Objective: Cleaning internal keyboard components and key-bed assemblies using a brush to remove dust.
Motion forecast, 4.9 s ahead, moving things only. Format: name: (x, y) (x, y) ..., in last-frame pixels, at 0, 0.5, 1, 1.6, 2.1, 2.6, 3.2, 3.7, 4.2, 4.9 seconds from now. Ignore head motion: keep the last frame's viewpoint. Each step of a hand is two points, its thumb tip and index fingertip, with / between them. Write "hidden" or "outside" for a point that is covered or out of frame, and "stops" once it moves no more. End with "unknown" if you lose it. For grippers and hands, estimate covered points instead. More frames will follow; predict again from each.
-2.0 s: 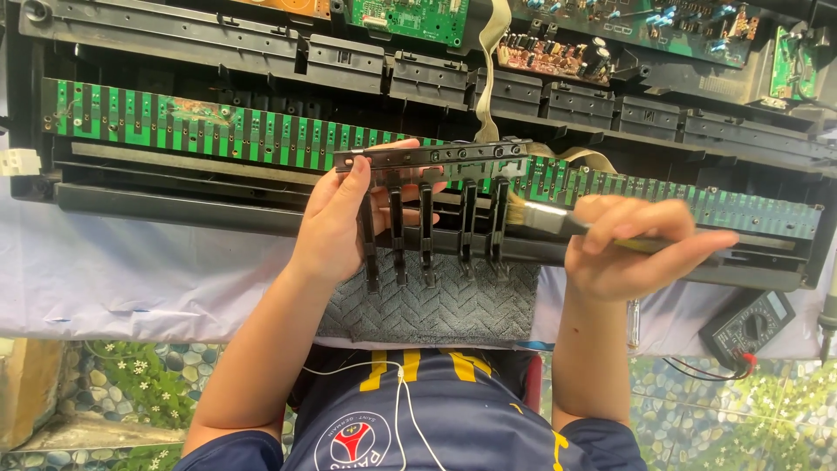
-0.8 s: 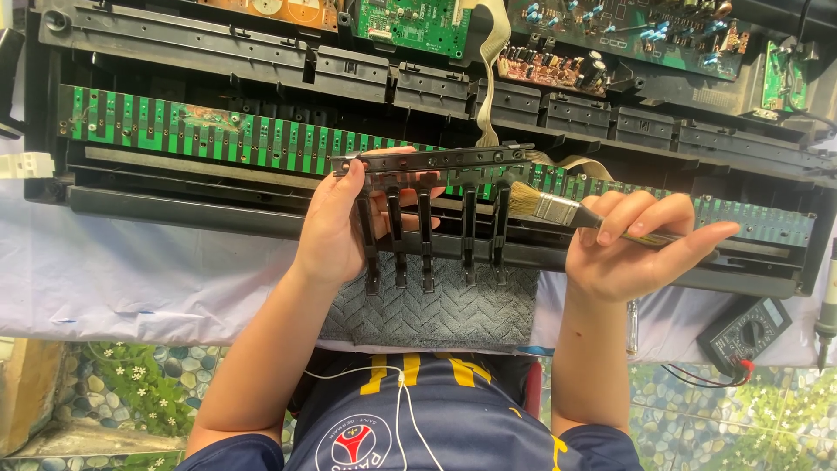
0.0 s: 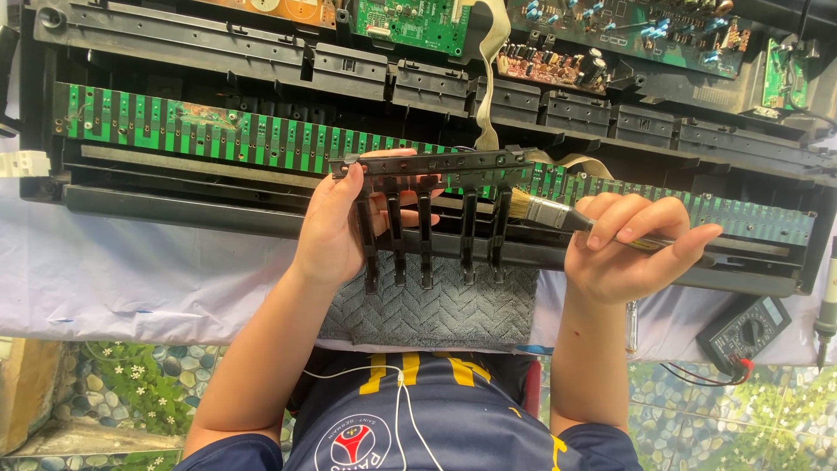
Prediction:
black five-key assembly: (428, 209) (434, 213) (456, 285) (442, 291) (441, 297) stops
paintbrush with black handle: (602, 229) (650, 283) (592, 364) (527, 317) (530, 332) (532, 343) (553, 351) (533, 350) (517, 333) (497, 345)
left hand: (359, 167)/(411, 155) (371, 189)/(416, 172) (410, 299)/(437, 283) (397, 317)/(419, 302) stops
right hand: (716, 235)/(624, 240) (752, 321)/(696, 282) (621, 389)/(594, 359) (525, 313)/(508, 319) (530, 326)/(522, 334) (538, 337)/(522, 340) (557, 351)/(541, 354) (546, 357)/(524, 352) (531, 339)/(512, 346) (508, 349)/(493, 350)

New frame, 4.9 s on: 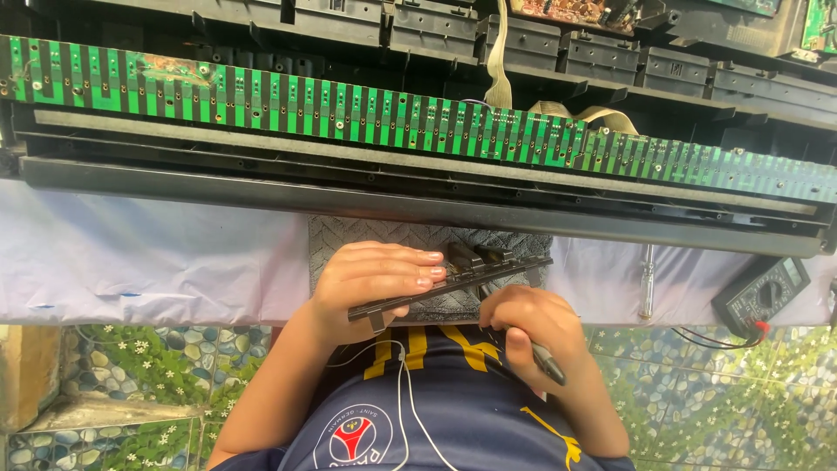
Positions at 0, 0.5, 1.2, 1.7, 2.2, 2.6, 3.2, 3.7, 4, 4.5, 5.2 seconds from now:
black five-key assembly: (450, 280) (448, 277) (448, 275) (443, 271) (441, 273) (430, 260) (438, 276) (416, 243) (411, 243) (406, 248) (403, 247)
paintbrush with black handle: (513, 327) (520, 337) (469, 337) (455, 350) (460, 341) (443, 359) (445, 354) (522, 372) (545, 316) (498, 316) (427, 360)
left hand: (405, 305)/(432, 286) (403, 302)/(429, 284) (401, 302)/(425, 282) (393, 294)/(420, 273) (384, 283)/(414, 262) (372, 284)/(390, 253) (379, 299)/(402, 286) (353, 254)/(369, 225) (339, 230)/(366, 192) (335, 221)/(370, 182) (324, 220)/(379, 184)
right hand: (526, 333)/(507, 331) (518, 338)/(500, 334) (476, 344)/(466, 349) (437, 348)/(435, 352) (451, 344)/(442, 352) (427, 362)/(423, 365) (440, 363)/(435, 364) (527, 402)/(505, 393) (556, 367)/(528, 345) (525, 377)/(491, 351) (424, 391)/(419, 375)

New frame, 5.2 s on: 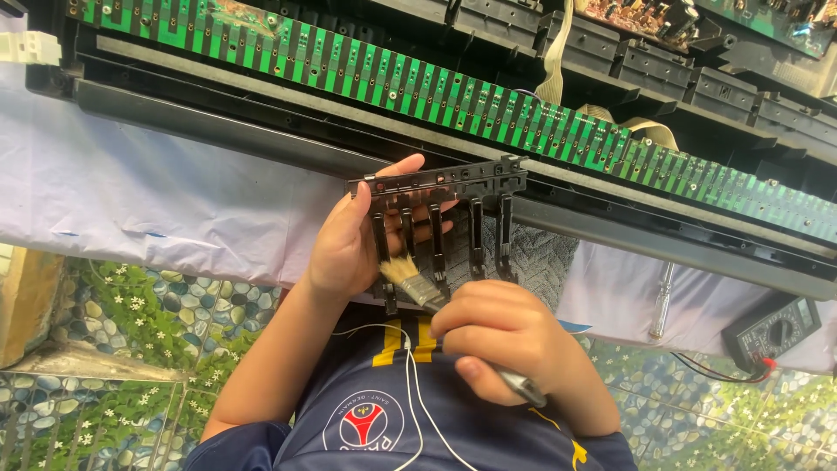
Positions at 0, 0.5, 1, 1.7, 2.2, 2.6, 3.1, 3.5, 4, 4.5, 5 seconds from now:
black five-key assembly: (438, 222) (440, 229) (451, 239) (449, 239) (449, 233) stops
paintbrush with black handle: (458, 327) (457, 334) (497, 331) (487, 335) (430, 329) (411, 302) (461, 289) (412, 316) (503, 288) (435, 301) (451, 293)
left hand: (368, 182)/(421, 158) (376, 191)/(427, 166) (391, 214)/(438, 183) (394, 223)/(436, 186) (394, 212)/(432, 177) (398, 207)/(435, 184) (393, 198)/(433, 181) (395, 201)/(435, 182) stops
right hand: (455, 354)/(445, 343) (477, 374)/(449, 354) (558, 351)/(487, 353) (496, 362)/(480, 359) (387, 373)/(429, 339) (361, 328)/(417, 320) (445, 271)/(452, 318) (362, 325)/(407, 325) (487, 281)/(485, 320) (394, 296)/(434, 318) (420, 291)/(442, 317)

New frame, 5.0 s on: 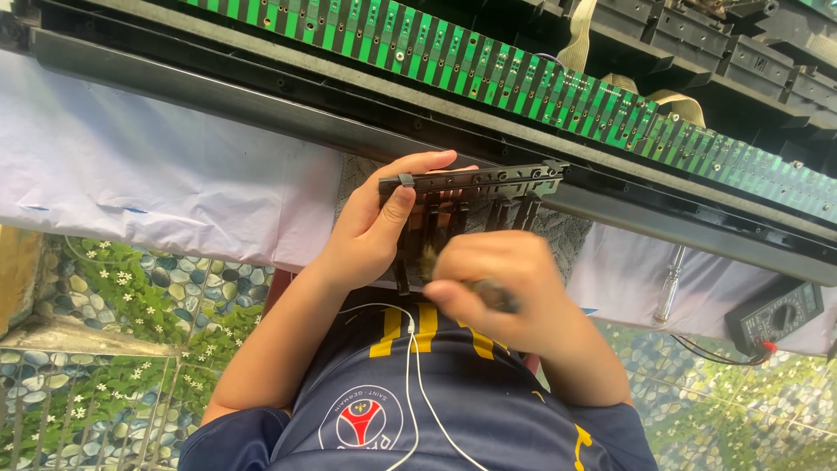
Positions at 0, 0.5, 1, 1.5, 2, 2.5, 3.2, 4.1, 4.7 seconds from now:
paintbrush with black handle: (468, 283) (495, 282) (549, 279) (541, 281) (542, 279) (546, 284) (664, 286) (624, 301) (595, 296)
left hand: (408, 181)/(449, 154) (409, 182)/(450, 155) (413, 182)/(453, 152) (412, 181)/(453, 150) (415, 185)/(458, 158) (418, 191)/(459, 175) stops
right hand: (436, 281)/(456, 307) (469, 273)/(479, 311) (531, 264)/(516, 305) (514, 267)/(515, 307) (531, 267)/(522, 310) (534, 270)/(536, 305) (681, 284)/(610, 306) (612, 286)/(584, 318) (562, 280)/(543, 313)

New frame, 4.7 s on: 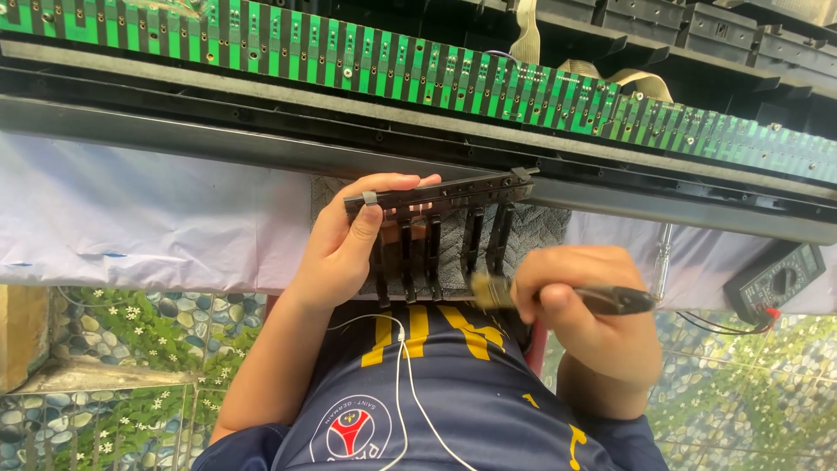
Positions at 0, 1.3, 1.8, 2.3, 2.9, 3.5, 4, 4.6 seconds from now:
black five-key assembly: (437, 229) (425, 238) (509, 236) (459, 187) (451, 190) (446, 191) (454, 189) (437, 184)
paintbrush with black handle: (560, 296) (531, 261) (584, 386) (567, 337) (588, 323) (481, 372) (482, 305) (572, 331)
left hand: (375, 203)/(414, 183) (345, 187)/(392, 169) (331, 235)/(390, 172) (409, 187)/(453, 160) (386, 186)/(448, 172) (372, 198)/(435, 181) (386, 202)/(455, 181) (371, 196)/(434, 177)
right hand: (521, 285)/(515, 316) (495, 257)/(491, 219) (543, 334)/(541, 327) (522, 330)/(511, 289) (673, 461)/(594, 352) (478, 456)/(475, 392) (466, 395)/(464, 364) (577, 366)/(565, 361)

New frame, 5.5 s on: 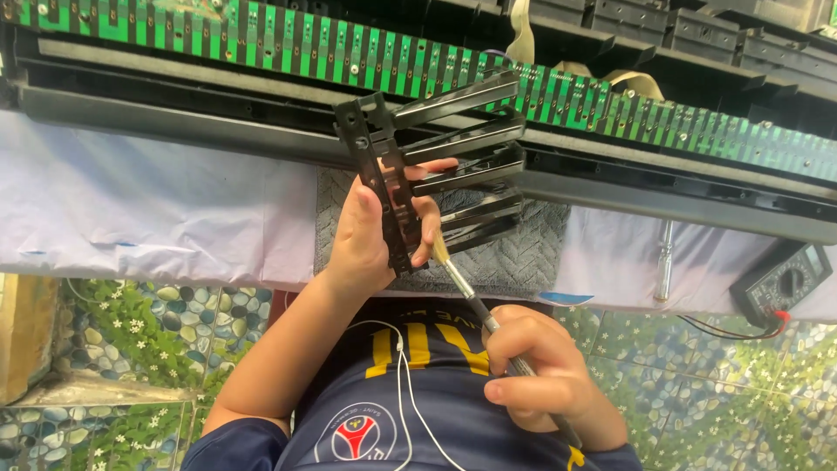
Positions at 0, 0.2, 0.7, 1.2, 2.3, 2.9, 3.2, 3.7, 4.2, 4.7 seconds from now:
black five-key assembly: (432, 178) (429, 186) (445, 199) (471, 233) (466, 232) (473, 236) (468, 221) (471, 205) stops
paintbrush with black handle: (500, 338) (550, 308) (521, 316) (610, 338) (529, 376) (527, 343) (532, 307) (514, 326) (515, 315) (524, 277)
left hand: (363, 191)/(421, 174) (369, 203)/(427, 185) (391, 230)/(437, 198) (404, 255)/(450, 196) (403, 238)/(448, 195) (408, 231)/(453, 183) (410, 218)/(451, 177) (413, 195)/(449, 158) (416, 185)/(459, 159) (423, 192)/(463, 162)
right hand: (520, 378)/(501, 373) (538, 379)/(530, 380) (546, 400)/(535, 371) (596, 432)/(563, 370) (586, 430)/(537, 387) (570, 423)/(535, 376) (554, 382)/(519, 336) (543, 408)/(482, 332) (547, 386)/(497, 341) (546, 385)/(496, 338)

